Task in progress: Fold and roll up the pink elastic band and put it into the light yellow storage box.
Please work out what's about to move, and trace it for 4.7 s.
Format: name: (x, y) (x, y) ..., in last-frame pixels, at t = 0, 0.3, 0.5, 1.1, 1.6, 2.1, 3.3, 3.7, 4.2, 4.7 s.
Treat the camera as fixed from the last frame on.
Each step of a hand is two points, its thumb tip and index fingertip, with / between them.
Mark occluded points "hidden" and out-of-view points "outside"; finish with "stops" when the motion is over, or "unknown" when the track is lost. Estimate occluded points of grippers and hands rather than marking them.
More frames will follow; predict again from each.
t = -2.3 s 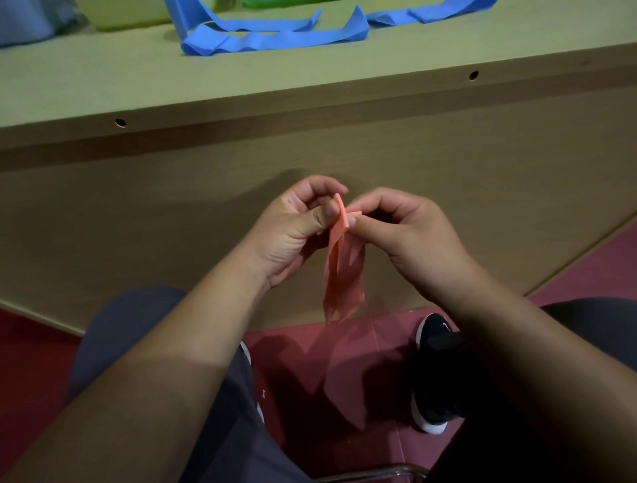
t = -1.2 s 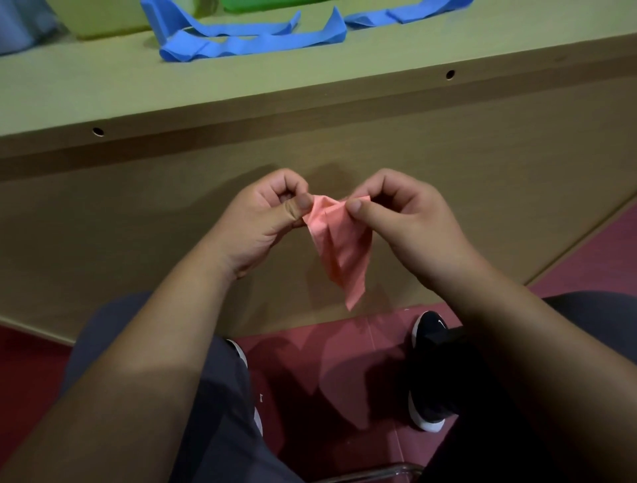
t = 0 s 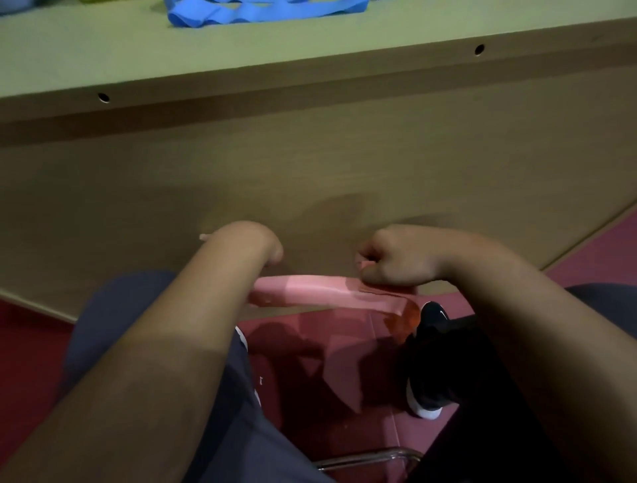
pink elastic band: (333, 292) (358, 292) (357, 290) (345, 260) (346, 252) (344, 258) (338, 255) (339, 245) (334, 242) (344, 234)
left hand: (282, 244)/(258, 252) (313, 238)/(292, 251) (319, 216)/(313, 240) (315, 229)/(319, 222) (322, 217)/(324, 212) (329, 215)/(330, 210) (326, 216)/(332, 218) (323, 230)/(336, 211) (320, 212)/(334, 195) (330, 194)/(339, 189)
right hand: (365, 270)/(375, 277) (349, 255)/(353, 260) (349, 246)/(350, 251) (344, 222)/(345, 226) (345, 234)/(345, 235) (333, 229)/(338, 219) (331, 223)/(343, 222) (332, 217)/(345, 206) (339, 211)/(346, 210) (343, 202)/(347, 201)

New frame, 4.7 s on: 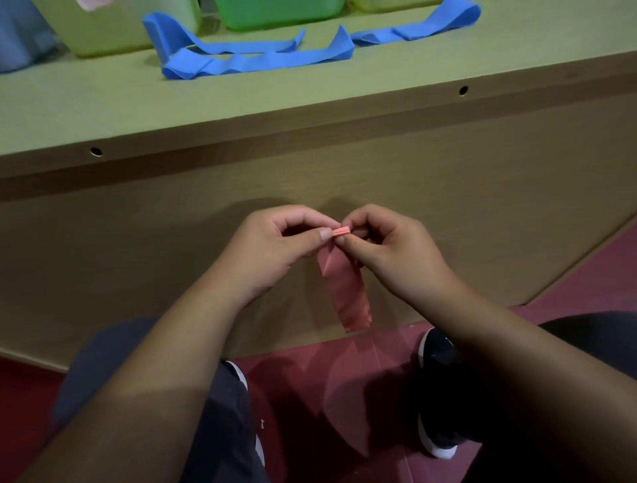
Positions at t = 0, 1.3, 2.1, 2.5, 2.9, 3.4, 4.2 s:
left hand: (327, 233)/(335, 227) (331, 234)/(329, 223) (332, 233)/(325, 217) (332, 227)/(331, 221) (333, 230)/(333, 220) (330, 234)/(327, 212) (334, 230)/(333, 216)
right hand: (340, 239)/(344, 239) (344, 227)/(344, 231) (340, 231)/(340, 225) (344, 225)/(344, 227) (347, 229)/(345, 223) (346, 226)/(346, 221) (353, 229)/(354, 216)

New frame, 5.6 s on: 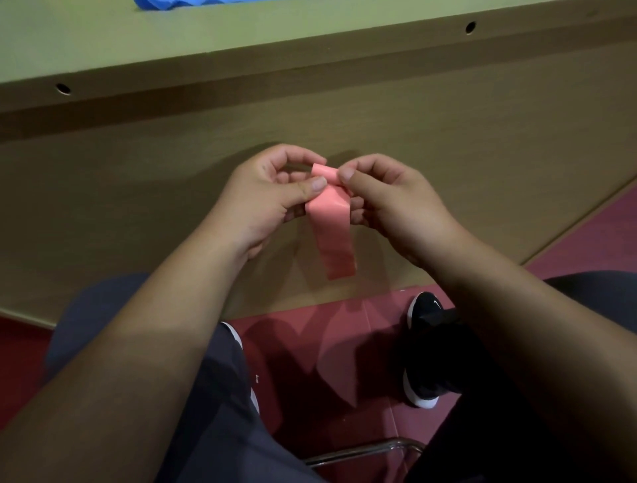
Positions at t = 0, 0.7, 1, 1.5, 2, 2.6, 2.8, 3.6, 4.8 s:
pink elastic band: (330, 211) (334, 208) (337, 222) (341, 213) (342, 201) (339, 202) (336, 208) (339, 204) (335, 217)
left hand: (322, 188)/(321, 168) (331, 190)/(329, 178) (329, 186)/(329, 177) (328, 189)/(323, 178) (329, 190)/(315, 174) (335, 196)/(321, 183) (330, 194)/(316, 178) (330, 192)/(320, 191) (328, 202)/(331, 191)
right hand: (345, 176)/(342, 180) (344, 186)/(350, 173) (343, 189)/(348, 174) (345, 184)/(346, 169) (350, 183)/(354, 167) (351, 184)/(356, 166) (351, 180)/(358, 165) (355, 174)/(360, 163) (348, 194)/(352, 173)

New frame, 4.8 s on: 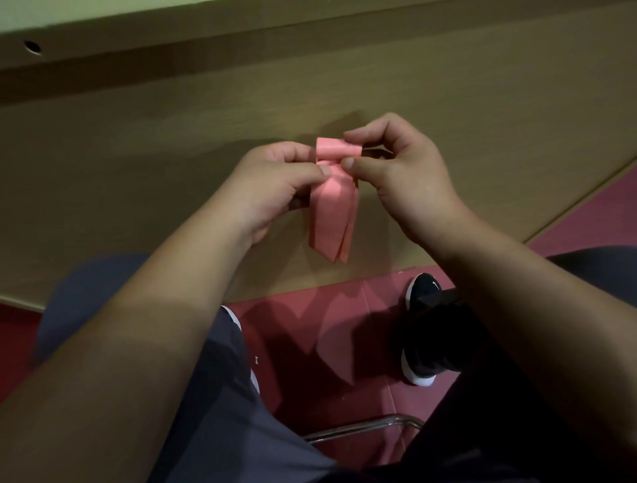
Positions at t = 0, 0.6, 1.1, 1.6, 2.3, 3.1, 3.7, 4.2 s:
pink elastic band: (334, 193) (334, 191) (329, 195) (332, 192) (339, 180) (327, 174) (323, 185) (323, 186)
left hand: (327, 178)/(330, 166) (326, 175)/(327, 164) (325, 169)/(324, 154) (322, 158)/(322, 153) (323, 156)/(317, 151) (313, 159)/(311, 147) (310, 164)/(315, 163) (308, 168)/(313, 167)
right hand: (348, 168)/(353, 145) (348, 174)/(353, 149) (346, 170)/(345, 156) (340, 169)/(339, 148) (346, 159)/(346, 137) (343, 167)/(332, 150) (357, 171)/(332, 158) (346, 177)/(324, 163)

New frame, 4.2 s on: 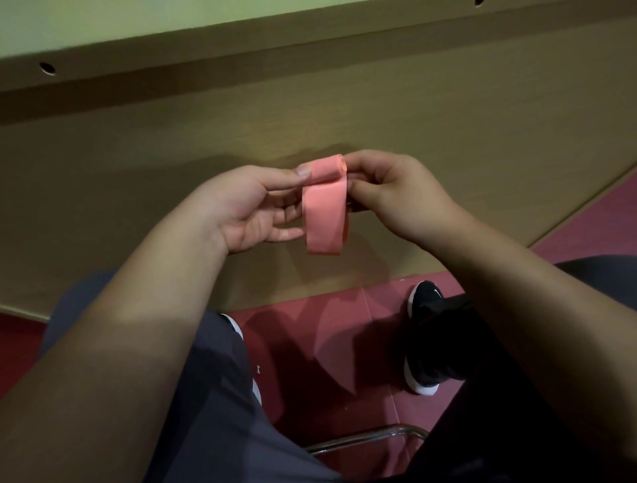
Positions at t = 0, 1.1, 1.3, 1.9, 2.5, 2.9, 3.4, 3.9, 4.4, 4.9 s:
pink elastic band: (325, 197) (335, 194) (335, 197) (333, 198) (332, 191) (334, 188) (334, 183) (336, 173) (325, 159) (289, 139)
left hand: (311, 180)/(316, 179) (321, 177)/(319, 167) (318, 166)/(318, 163) (316, 180)/(316, 159) (322, 175)/(321, 168) (324, 180)/(320, 168) (323, 185)/(322, 159) (328, 183)/(330, 166) (318, 166)/(317, 154) (293, 156)/(292, 128)
right hand: (348, 188)/(327, 175) (342, 175)/(332, 169) (341, 182)/(331, 168) (337, 180)/(332, 169) (341, 189)/(338, 162) (339, 171)/(336, 162) (343, 165)/(341, 158) (348, 180)/(346, 159) (329, 179)/(345, 156) (315, 157)/(316, 144)

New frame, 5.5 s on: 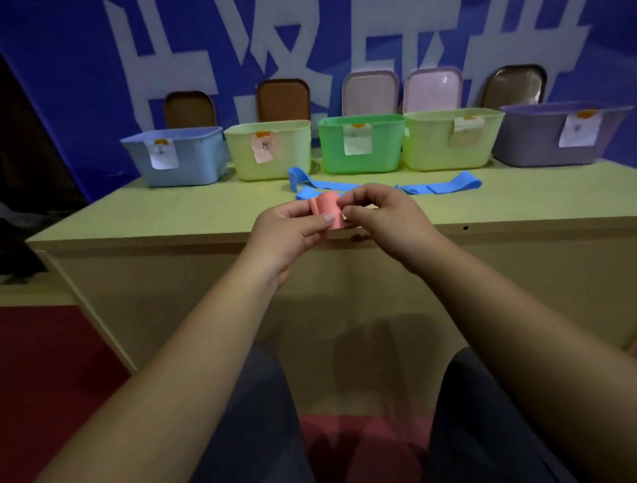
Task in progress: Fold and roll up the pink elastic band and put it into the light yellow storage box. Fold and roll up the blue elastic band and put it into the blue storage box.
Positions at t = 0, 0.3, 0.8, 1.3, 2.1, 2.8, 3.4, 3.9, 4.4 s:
pink elastic band: (329, 208) (302, 170) (285, 117) (284, 103) (299, 153) (298, 142) (298, 142) hidden hidden
blue elastic band: (320, 184) (320, 184) (320, 184) (320, 184) (320, 184) (320, 184) (310, 179) (308, 158) (326, 172)
left hand: (332, 220)/(331, 207) (305, 182)/(296, 172) (288, 126)/(279, 120) (287, 112)/(280, 111) (302, 157)/(295, 163) (293, 97)/(296, 100) (295, 180)/(290, 178) (291, 150)/(296, 150) (282, 121)/(286, 127)
right hand: (348, 211)/(340, 206) (324, 174)/(316, 169) (309, 124)/(303, 124) (308, 114)/(303, 113) (307, 117)/(304, 120) (307, 116)/(304, 116) (311, 183)/(308, 174) (311, 159)/(304, 154) (328, 140)/(312, 133)

